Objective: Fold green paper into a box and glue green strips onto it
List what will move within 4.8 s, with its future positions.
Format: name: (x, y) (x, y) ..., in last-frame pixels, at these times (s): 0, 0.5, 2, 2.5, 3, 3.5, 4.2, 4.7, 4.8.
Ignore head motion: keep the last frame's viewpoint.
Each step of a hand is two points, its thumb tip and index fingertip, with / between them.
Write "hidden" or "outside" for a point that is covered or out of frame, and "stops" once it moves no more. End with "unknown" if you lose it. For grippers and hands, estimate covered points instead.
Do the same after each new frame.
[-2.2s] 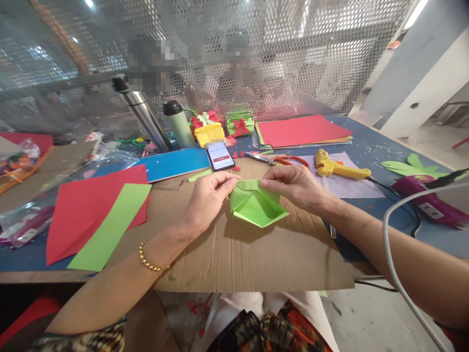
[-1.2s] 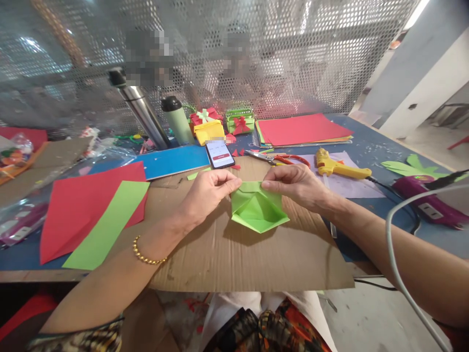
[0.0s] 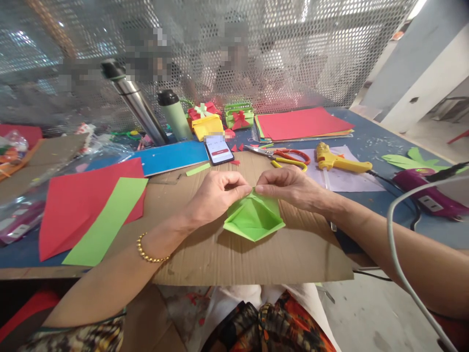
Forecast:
left hand: (252, 188)/(246, 198) (248, 183)/(243, 192) (249, 177)/(246, 191) (246, 184)/(238, 195) (253, 181)/(238, 194) (250, 186)/(240, 196) (249, 189)/(245, 199) (256, 192)/(245, 200) (258, 193)/(242, 201)
right hand: (250, 187)/(263, 199) (255, 175)/(272, 191) (255, 188)/(264, 197) (258, 186)/(267, 196) (260, 184)/(269, 194) (260, 186)/(269, 194) (259, 176)/(271, 190) (259, 182)/(273, 190) (258, 183)/(272, 192)

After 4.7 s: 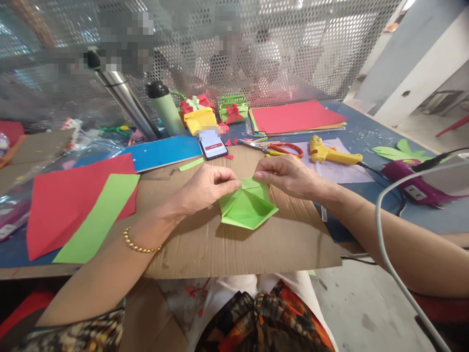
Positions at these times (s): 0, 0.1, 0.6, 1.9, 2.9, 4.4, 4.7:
folded green paper box: (248, 204) (247, 208) (244, 211) (231, 185) (238, 179) (233, 152) (244, 162)
left hand: (248, 186)/(238, 194) (251, 186)/(236, 195) (256, 186)/(234, 197) (234, 166)/(225, 177) (242, 189)/(243, 167) (225, 162)/(226, 145) (238, 174)/(237, 157)
right hand: (252, 175)/(267, 183) (251, 177)/(266, 185) (243, 182)/(264, 190) (252, 201)/(235, 172) (241, 180)/(245, 170) (255, 163)/(252, 145) (242, 169)/(245, 145)

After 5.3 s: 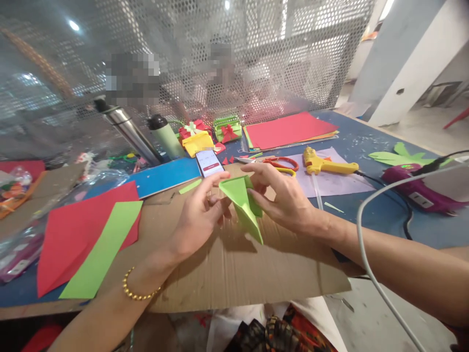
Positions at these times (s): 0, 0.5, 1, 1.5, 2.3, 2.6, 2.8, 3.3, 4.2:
folded green paper box: (243, 202) (237, 192) (243, 198) (245, 201) (254, 210) (253, 209) (253, 207) (252, 207) (252, 204)
left hand: (241, 195)/(232, 179) (240, 191)/(235, 190) (244, 198)/(246, 185) (243, 199)/(247, 195) (238, 211)/(255, 188) (235, 210)/(253, 187) (237, 208)/(254, 189) (237, 209)/(255, 190) (236, 205)/(253, 194)
right hand: (251, 188)/(240, 173) (252, 180)/(251, 189) (234, 203)/(240, 207) (234, 208)/(241, 208) (233, 219)/(249, 215) (236, 219)/(249, 216) (234, 220)/(243, 216) (237, 218)/(246, 217) (238, 218)/(243, 212)

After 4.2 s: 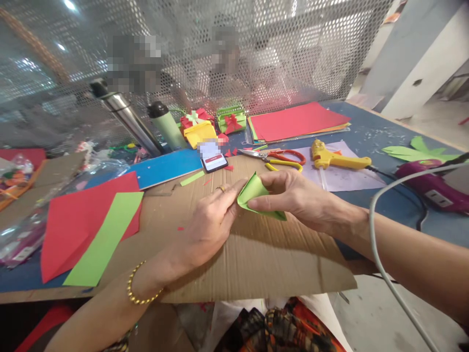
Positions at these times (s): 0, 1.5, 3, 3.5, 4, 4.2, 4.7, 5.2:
folded green paper box: (257, 198) (252, 198) (254, 202) (242, 184) (248, 190) (244, 189) (236, 194) (236, 199)
left hand: (240, 199)/(257, 187) (234, 195)/(250, 193) (249, 196)/(253, 184) (238, 178)/(237, 182) (235, 177)/(239, 170) (230, 172)/(237, 167) (221, 164)/(236, 169) (215, 167)/(235, 170)
right hand: (243, 213)/(248, 206) (251, 187)/(243, 191) (252, 184)/(247, 183) (250, 182)/(263, 189) (249, 175)/(250, 182) (245, 177)/(244, 184) (238, 185)/(241, 197) (235, 197)/(238, 213)

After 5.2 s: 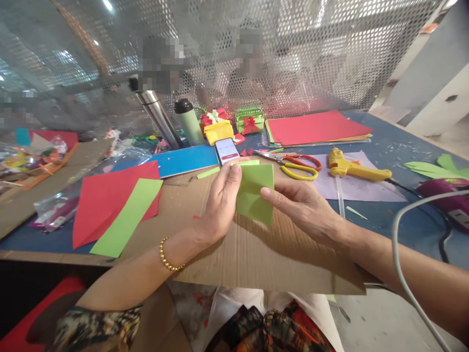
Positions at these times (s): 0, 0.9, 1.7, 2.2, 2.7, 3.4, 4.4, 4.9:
folded green paper box: (254, 193) (257, 193) (253, 198) (268, 183) (254, 175) (261, 189) (264, 182) (269, 188)
left hand: (239, 161)/(255, 167) (244, 165)/(252, 158) (253, 162)/(259, 174) (269, 204)/(266, 156) (257, 175)/(251, 177) (266, 186)/(258, 183) (269, 186)/(262, 184) (276, 192)/(269, 191)
right hand: (256, 190)/(253, 207) (260, 184)/(259, 203) (255, 185)/(268, 184) (272, 168)/(273, 167) (280, 148)/(273, 174) (260, 189)/(272, 190) (275, 190)/(266, 162) (272, 198)/(256, 161)

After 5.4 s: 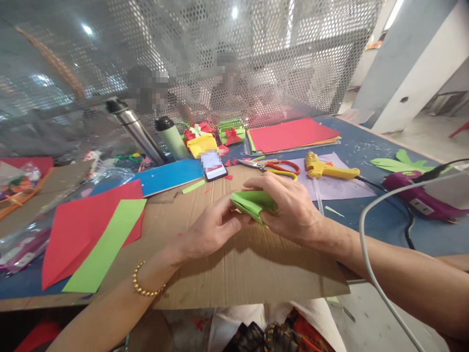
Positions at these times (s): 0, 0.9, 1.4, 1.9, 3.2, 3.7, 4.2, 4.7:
folded green paper box: (253, 204) (254, 212) (256, 214) (256, 213) (256, 219) (258, 215) (253, 205) (251, 202)
left hand: (257, 217)/(258, 211) (240, 197)/(252, 225) (245, 197)/(257, 224) (243, 198)/(252, 225) (244, 198)/(249, 229) (248, 199)/(244, 230) (237, 192)/(245, 217) (237, 192)/(252, 207)
right hand: (259, 200)/(243, 191) (258, 204)/(253, 207) (260, 202)/(253, 203) (255, 202)/(253, 204) (246, 206)/(248, 209) (255, 204)/(245, 196) (255, 198)/(245, 187) (259, 193)/(255, 199)

